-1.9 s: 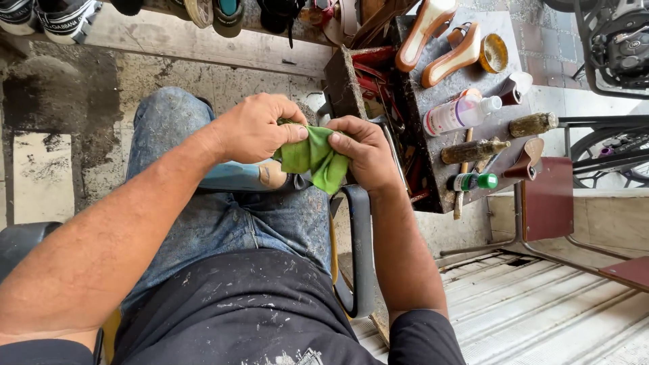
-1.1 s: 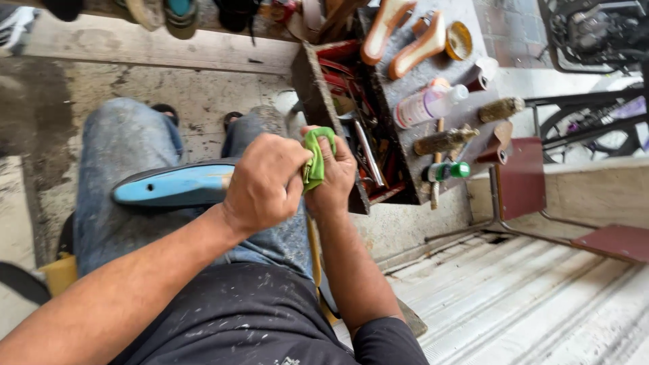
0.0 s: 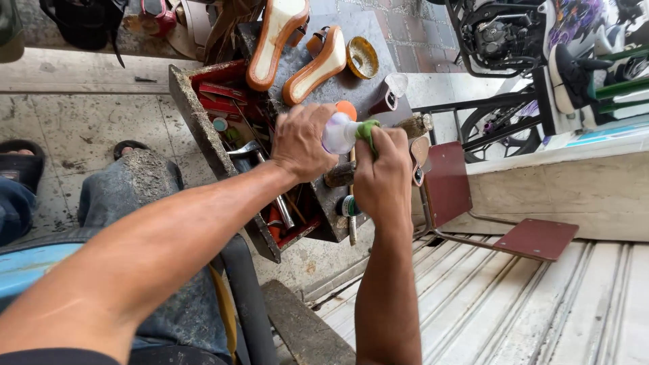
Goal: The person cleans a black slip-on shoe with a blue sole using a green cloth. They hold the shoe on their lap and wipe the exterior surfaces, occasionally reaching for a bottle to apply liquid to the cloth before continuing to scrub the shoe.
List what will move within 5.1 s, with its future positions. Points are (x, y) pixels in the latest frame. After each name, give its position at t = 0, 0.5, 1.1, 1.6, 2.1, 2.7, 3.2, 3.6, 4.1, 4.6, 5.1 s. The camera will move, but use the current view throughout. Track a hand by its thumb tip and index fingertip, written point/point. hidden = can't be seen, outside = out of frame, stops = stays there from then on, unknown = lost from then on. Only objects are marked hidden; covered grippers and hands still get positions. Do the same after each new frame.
green cloth: (367, 133) (334, 198) (351, 187) (361, 202) (228, 263) (184, 230) (171, 233) (135, 222) (99, 277) (107, 281) (113, 258)
black slip-on shoe on a blue last: (36, 262) (36, 262) (36, 262) (36, 262) (51, 284) (96, 277) (98, 274) (68, 277) (62, 278) (59, 289) (73, 274)
clear plastic bottle with purple and red label: (333, 133) (343, 117) (325, 124) (325, 119) (329, 126) stops
left hand: (333, 144)/(335, 112) (354, 119)/(355, 132) (313, 129)/(340, 121) (326, 149)/(320, 103) (37, 339)/(80, 224) (84, 311)/(120, 220) (73, 297)/(114, 220) (36, 281)/(102, 229) (27, 276)/(50, 267) (25, 278)/(73, 256) (34, 275)/(77, 252)
right hand: (359, 137)/(358, 138) (343, 192)/(338, 185) (351, 182)/(347, 172) (357, 203)/(360, 192) (224, 270)/(215, 270) (182, 227)/(169, 229) (155, 239)/(151, 241) (124, 241)/(126, 242) (100, 288)/(101, 286) (112, 280)/(117, 285) (110, 267)/(116, 272)

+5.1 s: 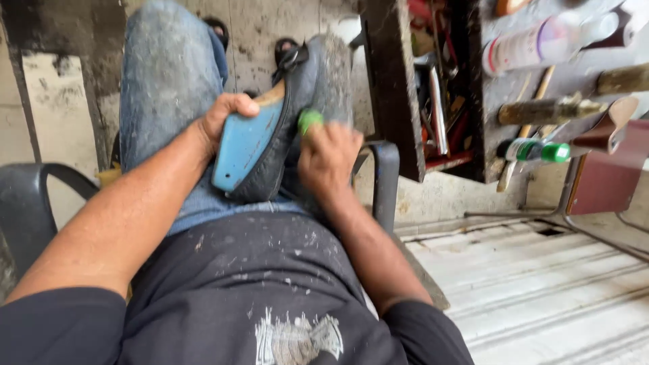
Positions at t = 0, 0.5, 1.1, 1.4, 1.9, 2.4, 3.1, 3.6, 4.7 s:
green cloth: (309, 122) (307, 119) (315, 154) (282, 178) (275, 199) (254, 196) (235, 208) (272, 158) (264, 102)
black slip-on shoe on a blue last: (264, 132) (261, 133) (265, 126) (248, 146) (232, 162) (222, 157) (227, 152) (229, 138) (230, 81)
left hand: (249, 120)/(274, 113) (249, 121)/(267, 121) (251, 152)/(260, 137) (228, 161)/(245, 147) (216, 169)/(238, 150) (217, 166)/(239, 148) (226, 163)/(243, 158) (246, 163)/(243, 104) (254, 123)/(228, 25)
right hand: (306, 128)/(309, 135) (303, 125)/(309, 132) (313, 155)/(309, 164) (284, 182)/(281, 185) (281, 205)/(279, 204) (264, 201)/(260, 199) (256, 194)/(252, 199) (267, 168)/(270, 175) (266, 109)/(266, 120)

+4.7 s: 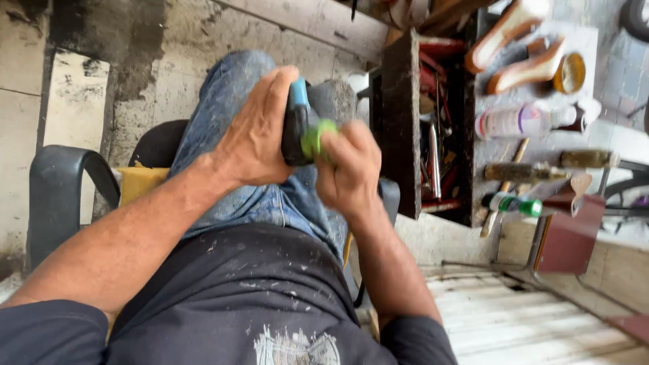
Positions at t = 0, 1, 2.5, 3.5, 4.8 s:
green cloth: (318, 140) (373, 133) (365, 132) (294, 205) (272, 207)
black slip-on shoe on a blue last: (297, 120) (318, 140) (312, 142) (291, 156) (290, 153)
left hand: (293, 154)/(298, 78) (322, 161)/(333, 101) (324, 164)/(334, 104) (288, 150)/(277, 162) (296, 160)/(283, 152)
right hand: (321, 146)/(316, 154) (372, 141)/(368, 149) (362, 142)/(360, 147) (304, 211)/(302, 209) (285, 215)/(276, 212)

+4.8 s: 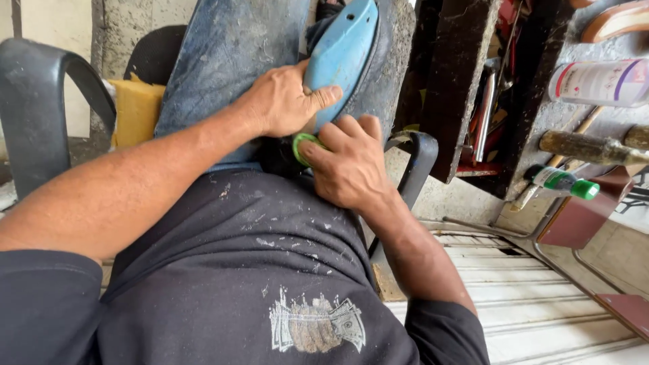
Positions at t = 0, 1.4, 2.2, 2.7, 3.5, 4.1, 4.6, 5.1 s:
green cloth: (304, 148) (333, 159) (384, 150) (429, 163) (462, 124) (413, 114) (402, 120) (429, 126)
black slip-on shoe on a blue last: (330, 81) (313, 99) (327, 93) (344, 96) (340, 56) (330, 59) (328, 57) (333, 57)
left hand: (339, 92)/(319, 79) (323, 80)/(302, 98) (328, 124)/(299, 98) (337, 83)/(332, 88) (409, 109)/(418, 89) (400, 105)/(396, 78) (394, 108)/(395, 77) (393, 124)/(408, 70)
right hand: (319, 159)/(309, 154) (337, 171)/(331, 170) (379, 155)/(379, 156) (431, 164)/(423, 158) (464, 120)/(457, 119) (414, 119)/(412, 119) (402, 120)/(401, 126) (424, 127)/(422, 132)

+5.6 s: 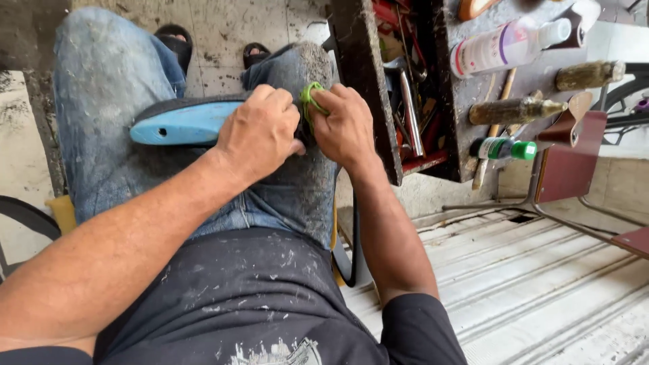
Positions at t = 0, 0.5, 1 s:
green cloth: (312, 98) (313, 123) (322, 142)
right hand: (310, 114)/(314, 117) (310, 128)/(317, 133) (319, 147)/(322, 147)

